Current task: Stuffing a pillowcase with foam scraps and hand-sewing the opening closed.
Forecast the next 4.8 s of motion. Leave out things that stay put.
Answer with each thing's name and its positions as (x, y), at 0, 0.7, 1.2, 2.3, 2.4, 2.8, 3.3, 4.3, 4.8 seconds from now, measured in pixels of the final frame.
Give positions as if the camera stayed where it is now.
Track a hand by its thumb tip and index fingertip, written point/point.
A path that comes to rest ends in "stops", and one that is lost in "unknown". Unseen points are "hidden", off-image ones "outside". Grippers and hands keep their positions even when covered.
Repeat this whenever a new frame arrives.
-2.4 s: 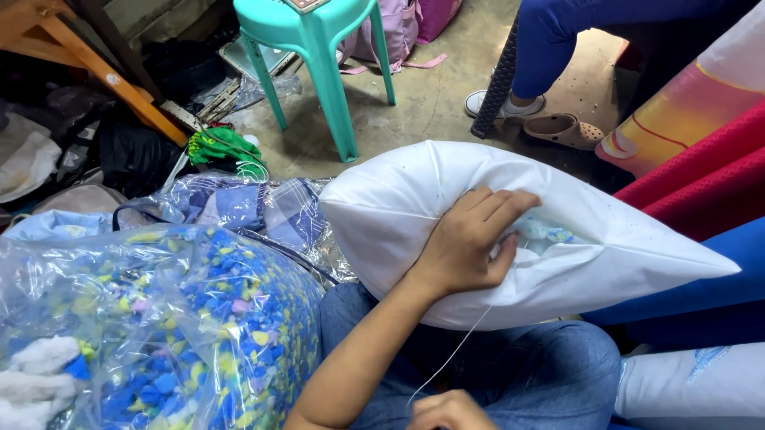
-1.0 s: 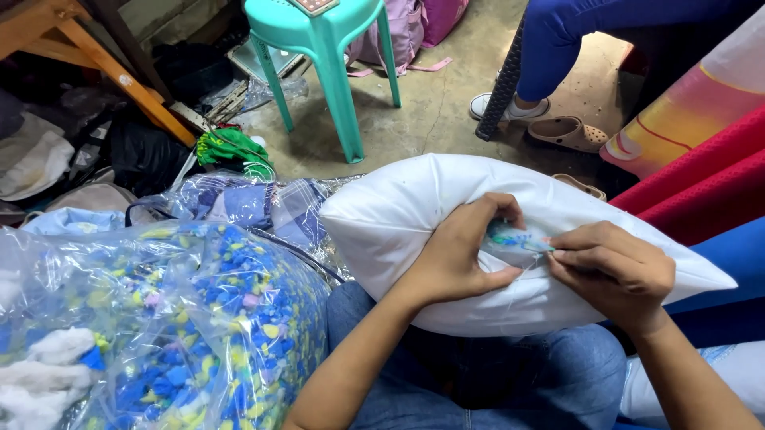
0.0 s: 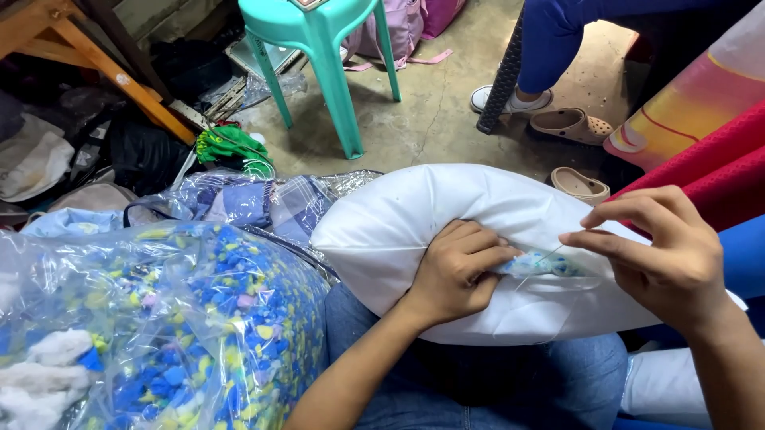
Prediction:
white stuffed pillow: (508, 256) (509, 253) (513, 254) (519, 250) (520, 248) (518, 247) (519, 247) (516, 238) (516, 236)
sewing needle with white thread: (558, 245) (542, 240) (541, 246) (522, 258) (521, 257) (519, 249) (518, 251) (493, 330) (456, 369)
left hand: (494, 272)/(518, 255) (503, 268)/(517, 250) (509, 262)/(524, 249) (517, 256)/(525, 240) (514, 255)/(524, 237) (503, 250)/(521, 242) (513, 273)/(520, 249) (491, 253)/(515, 234) (503, 250)/(543, 233)
right hand: (591, 239)/(572, 235) (582, 228)/(553, 230) (570, 250)/(548, 240) (533, 269)/(529, 262) (530, 265)/(528, 256) (545, 257)/(528, 242) (538, 255)/(528, 248) (491, 343)/(487, 355) (475, 418)/(487, 409)

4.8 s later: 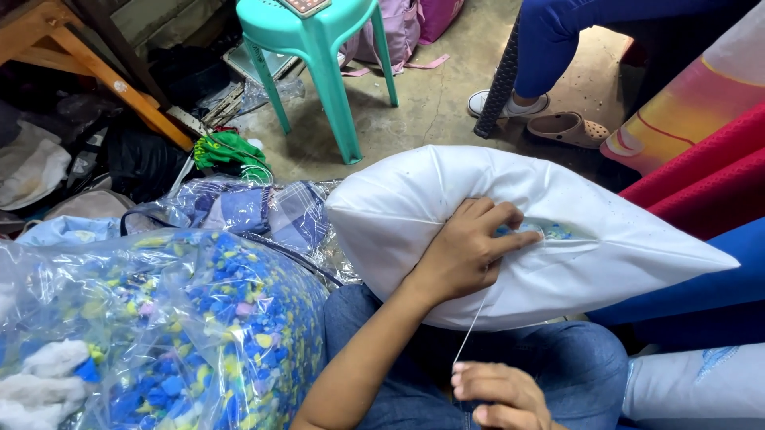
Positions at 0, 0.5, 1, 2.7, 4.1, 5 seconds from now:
white stuffed pillow: (514, 238) (517, 234) (519, 234) (516, 238) (481, 272) (499, 268)
sewing needle with white thread: (455, 370) (430, 407) (422, 414) (468, 393) (499, 276) (522, 278)
left hand: (501, 252)/(541, 235) (501, 241)/(532, 215) (513, 238)/(544, 220) (511, 242)/(521, 221) (421, 295)/(422, 282) (497, 312)/(450, 286)
right hand: (474, 419)/(486, 410) (458, 417)/(463, 410) (438, 408)/(443, 406) (510, 377)/(501, 378) (507, 280)/(504, 267) (533, 274)/(525, 264)

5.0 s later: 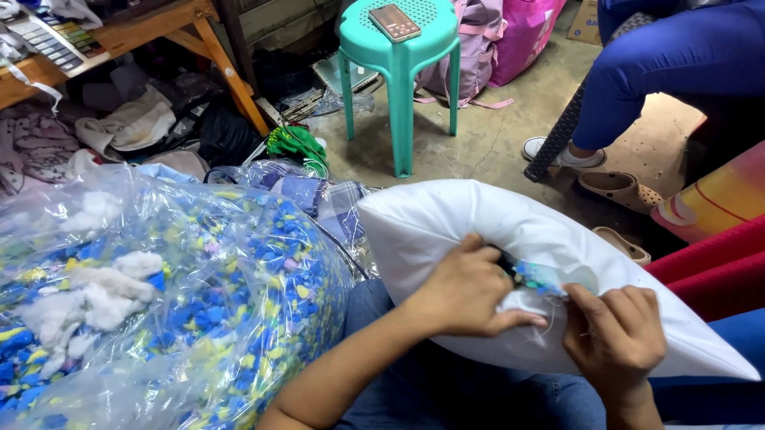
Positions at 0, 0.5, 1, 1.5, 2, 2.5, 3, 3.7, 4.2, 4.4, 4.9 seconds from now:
white stuffed pillow: (544, 283) (534, 272) (522, 290) (528, 292) (538, 295) (540, 291) (537, 289) (558, 297) (564, 297) (559, 286) (553, 281)
sewing needle with white thread: (564, 299) (567, 285) (546, 343) (548, 345) (571, 349) (569, 341) (569, 337) (610, 336) (605, 333) (599, 329) (593, 324)
left hand: (536, 318)/(493, 292) (481, 264)/(484, 257) (462, 302)/(444, 292) (512, 302)/(514, 294) (504, 309)/(516, 302) (513, 317)/(525, 302) (525, 314)/(520, 293) (516, 310)/(530, 292) (549, 296)/(552, 290) (540, 279)/(543, 277) (538, 270)/(537, 270)
right hand: (575, 298)/(569, 285) (578, 287)/(576, 273) (553, 311)/(545, 296) (553, 316)/(546, 296) (575, 318)/(563, 301) (573, 313)/(566, 297) (575, 310)/(572, 297) (615, 322)/(613, 308) (609, 323)/(607, 312) (609, 316)/(604, 301) (608, 308)/(599, 292)

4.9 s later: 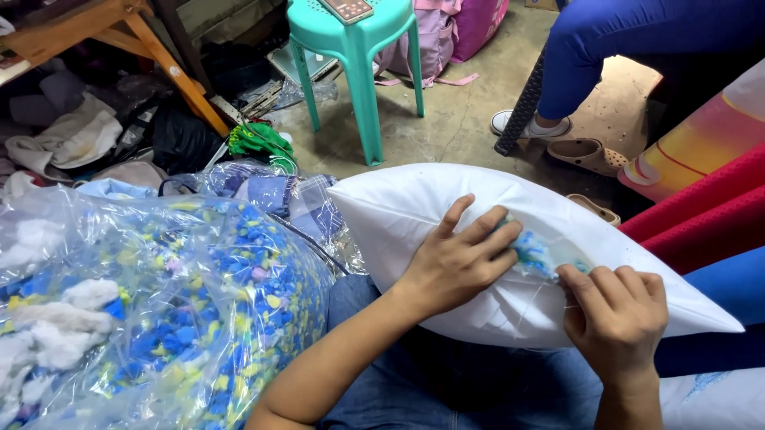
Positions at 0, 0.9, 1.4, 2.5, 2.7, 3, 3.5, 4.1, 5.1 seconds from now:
white stuffed pillow: (521, 258) (510, 260) (517, 251) (514, 257) stops
sewing needle with white thread: (564, 296) (538, 275) (494, 293) (471, 340) (522, 290) (510, 327) (626, 280) (546, 249) (536, 241)
left hand: (505, 249)/(504, 249) (490, 266)/(503, 243) (502, 253)/(507, 239) (502, 258)/(505, 241) (498, 263)/(505, 244) (500, 258)/(503, 244) (495, 261)/(513, 250) (500, 263)/(514, 262) (496, 260)/(511, 249)
right hand: (577, 279)/(567, 264) (545, 273)/(537, 255) (490, 304)/(508, 301) (475, 323)/(478, 317) (521, 289)/(527, 278) (523, 326)/(514, 310) (651, 283)/(636, 212) (581, 254)/(550, 249) (560, 250)/(542, 242)

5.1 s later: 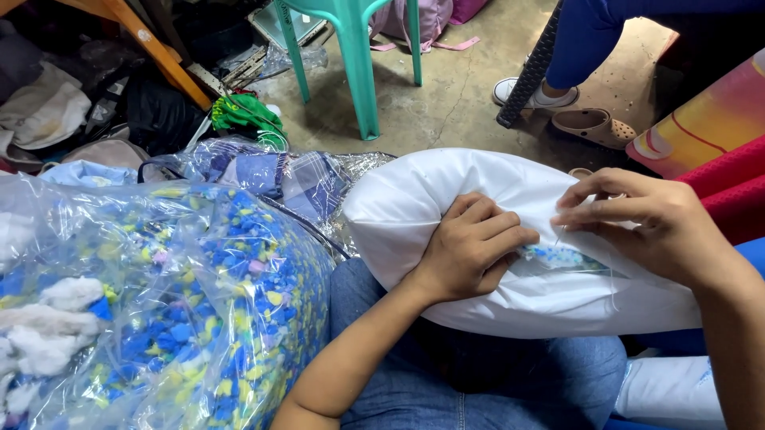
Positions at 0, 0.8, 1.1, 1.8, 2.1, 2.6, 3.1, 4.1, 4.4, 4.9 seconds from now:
sewing needle with white thread: (556, 227) (549, 238) (539, 253) (588, 229) (556, 231) (540, 260) (509, 294) (542, 285) (539, 271) (502, 338)
left hand: (513, 248)/(532, 237) (516, 244)/(532, 229) (520, 243)/(536, 227) (517, 244)/(540, 221) (519, 243)/(531, 236) stops
right hand: (581, 237)/(563, 229) (577, 247)/(560, 236) (560, 267)/(548, 255) (588, 253)/(590, 235) (586, 239)/(566, 223) (533, 286)/(561, 258) (512, 305)/(518, 300) (534, 290)/(560, 309) (546, 281)/(558, 297) (499, 366)/(493, 359)

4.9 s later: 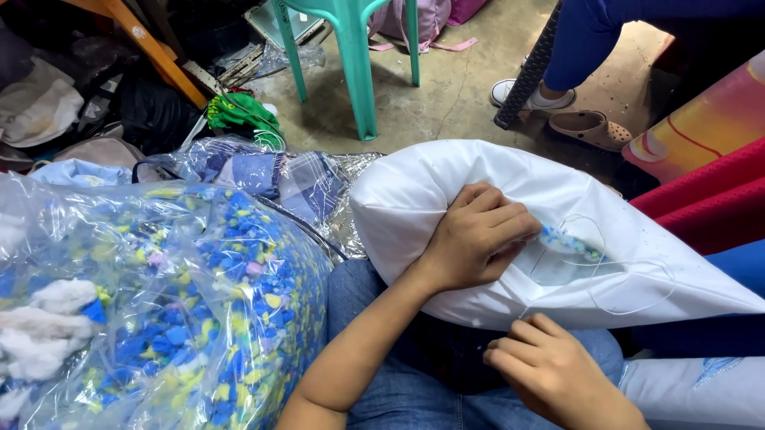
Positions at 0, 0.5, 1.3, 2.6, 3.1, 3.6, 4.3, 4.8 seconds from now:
sewing needle with white thread: (500, 339) (564, 303) (513, 337) hidden (459, 399) (578, 231) (560, 235) (549, 238)
left hand: (519, 237)/(532, 232) (517, 240)/(531, 234) (525, 244)/(568, 247) (527, 224)/(554, 206) (524, 231)/(548, 213) (516, 246)/(539, 237) (515, 253)/(538, 241) (523, 246)/(541, 234)
right hand: (497, 367)/(491, 360) (561, 309)/(574, 311) (512, 330)/(512, 327) unknown

